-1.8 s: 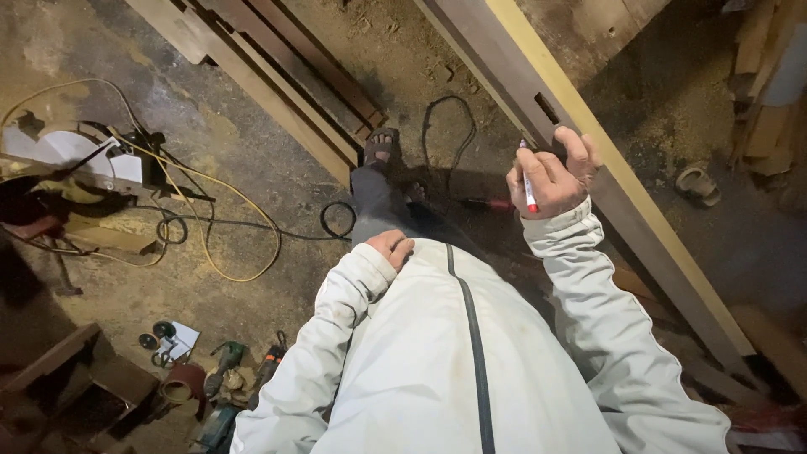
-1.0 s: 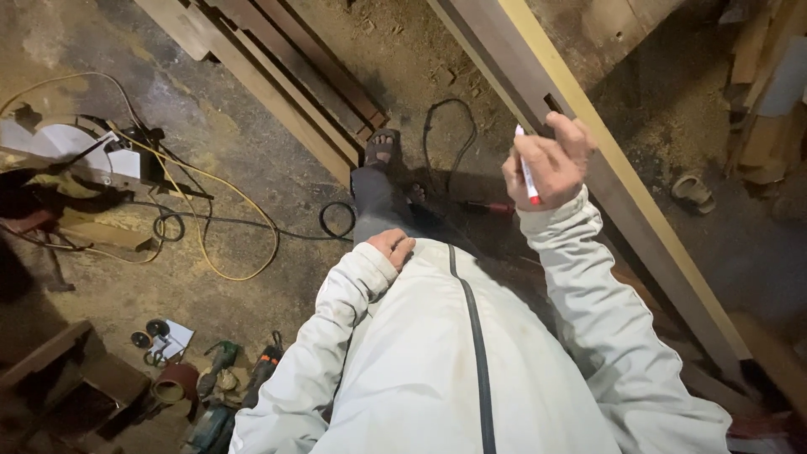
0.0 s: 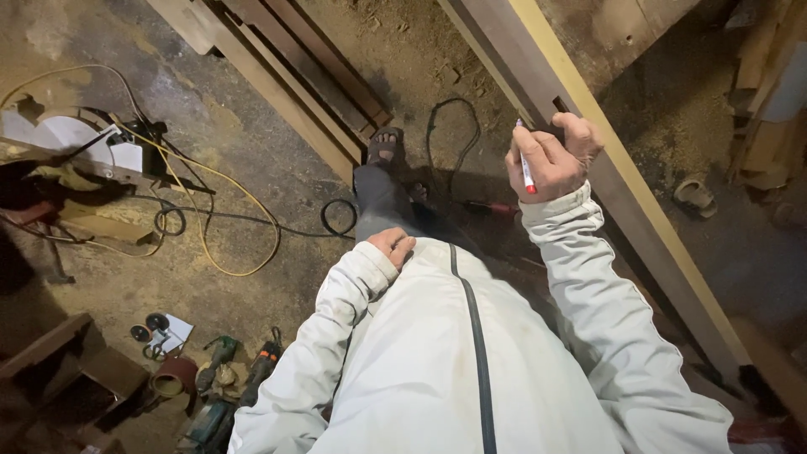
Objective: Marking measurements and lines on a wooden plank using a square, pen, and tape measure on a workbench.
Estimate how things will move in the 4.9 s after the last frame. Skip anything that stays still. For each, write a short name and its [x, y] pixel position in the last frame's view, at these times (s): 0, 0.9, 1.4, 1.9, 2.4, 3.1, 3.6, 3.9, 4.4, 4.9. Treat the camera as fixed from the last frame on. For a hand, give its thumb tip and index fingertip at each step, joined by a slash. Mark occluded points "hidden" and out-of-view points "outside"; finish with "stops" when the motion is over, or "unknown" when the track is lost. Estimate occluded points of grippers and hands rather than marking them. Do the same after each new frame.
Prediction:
red and white marker pen: [526, 160] [482, 223] [293, 65] outside hidden outside hidden hidden hidden hidden
left hand: [414, 238]/[410, 243] [394, 211]/[384, 222] [195, 114]/[196, 122] outside outside outside outside outside outside outside
right hand: [526, 137]/[513, 137] [470, 208]/[469, 203] [284, 62]/[278, 50] outside unknown

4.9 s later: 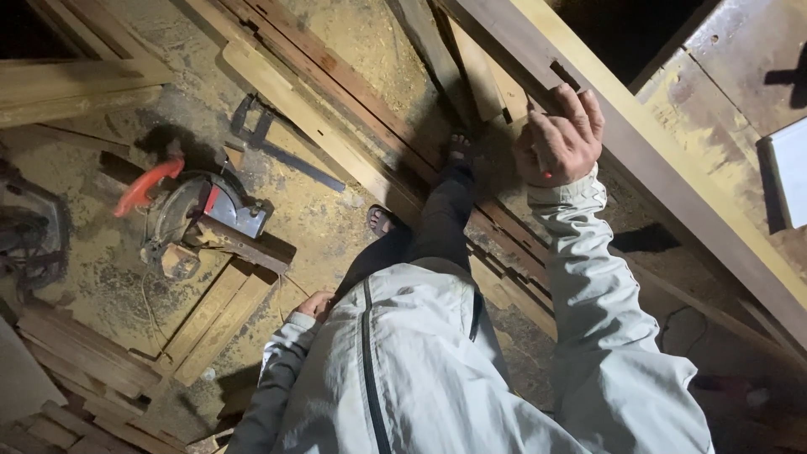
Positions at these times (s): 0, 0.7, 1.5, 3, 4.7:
red and white marker pen: [538, 140] [534, 133] [560, 157] [483, 277] hidden
left hand: [334, 307]/[340, 291] [333, 312]/[336, 295] [336, 310]/[339, 286] [411, 292]/[416, 280] [434, 304]/[448, 292]
right hand: [536, 126]/[529, 113] [536, 120]/[528, 116] [557, 143]/[551, 138] [463, 282]/[453, 276] unknown

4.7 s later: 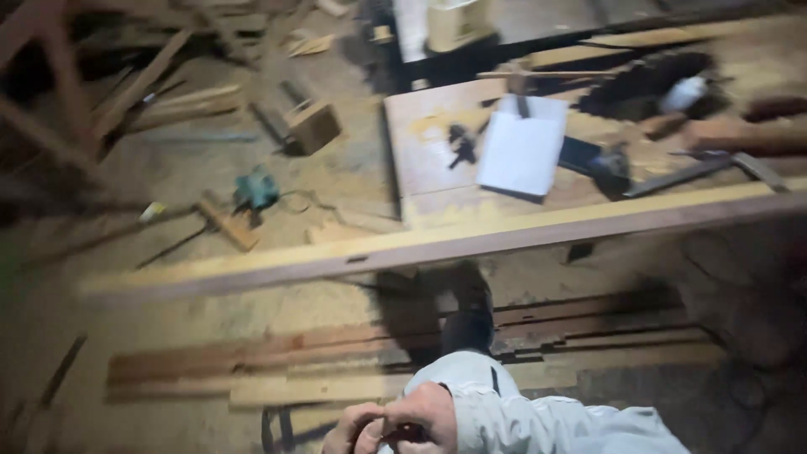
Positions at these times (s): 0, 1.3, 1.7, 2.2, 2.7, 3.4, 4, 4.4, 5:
metal try square: [706, 170] [706, 170] [696, 175] [673, 165] [692, 143] stops
long plank with dark mortised edge: [504, 235] [636, 228] [646, 234] [640, 242] [635, 244] [662, 213] [644, 218] [601, 229] [583, 213]
left hand: [378, 432]/[387, 417] [437, 290]/[453, 246] [474, 271]/[494, 246] [537, 275]/[541, 240] [557, 272]/[565, 227] [582, 246]/[580, 220] [573, 235]/[569, 220] [627, 234]/[619, 234] [558, 243]/[556, 235]

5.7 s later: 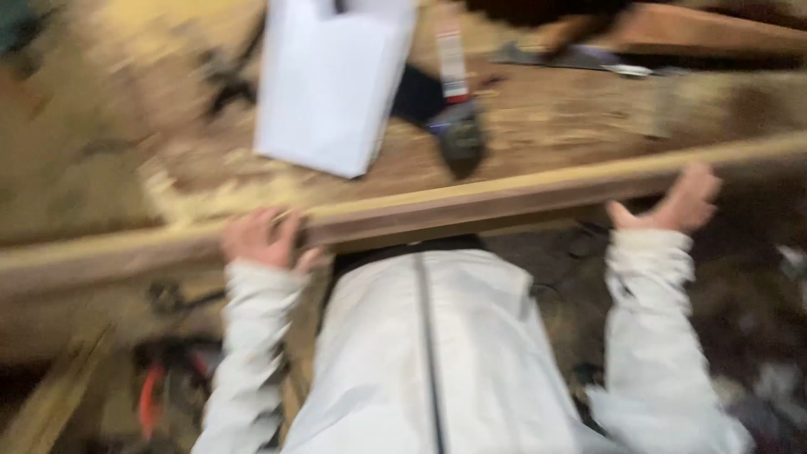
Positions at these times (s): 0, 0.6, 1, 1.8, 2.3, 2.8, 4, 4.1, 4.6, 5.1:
long plank with dark mortised edge: [448, 204] [522, 195] [518, 189] [496, 175] [496, 168] [517, 165] [517, 165] [517, 165] [517, 165] [479, 171]
long pale yellow plank: [448, 231] [448, 231] [448, 231] [448, 231] [448, 231] [435, 205] [471, 190] [470, 192] [476, 199] [451, 198]
left hand: [321, 253]/[299, 212] [299, 245]/[286, 212] [292, 249]/[279, 212] [278, 229]/[280, 191] [293, 216]/[285, 185] [348, 212]/[361, 204] [346, 201]/[331, 217] [341, 202]/[327, 217] [348, 226]/[341, 207] [380, 191]/[343, 183]
right hand: [610, 209]/[694, 167] [626, 195]/[697, 191] [619, 198]/[683, 191] [664, 164]/[686, 128] [666, 155]/[680, 127] [625, 184]/[628, 164] [672, 184]/[747, 171] [670, 187]/[725, 185] [708, 159]/[758, 170] [649, 136]/[662, 118]

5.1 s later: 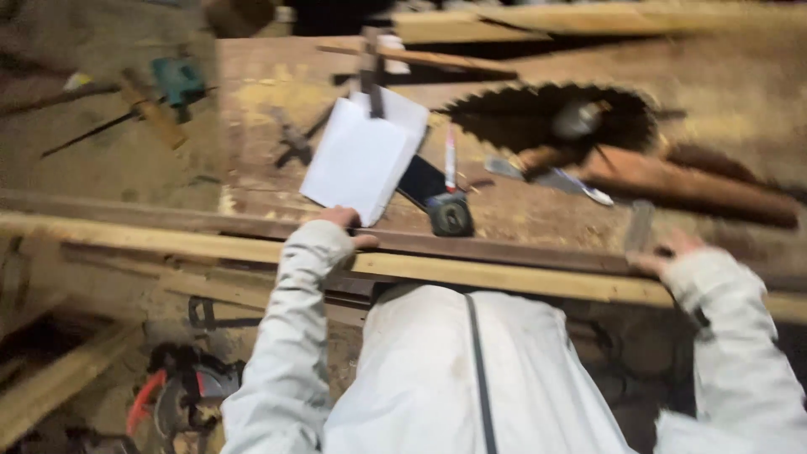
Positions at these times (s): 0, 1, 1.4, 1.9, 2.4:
long plank with dark mortised edge: [467, 248] [425, 253] [451, 255] [462, 252] [416, 250]
long pale yellow plank: [460, 274] [460, 274] [460, 274] [460, 276] [421, 265]
left hand: [376, 240]/[352, 228] [385, 237]/[358, 231] [387, 243]/[362, 233] [368, 238]/[358, 249] [340, 246]/[342, 253]

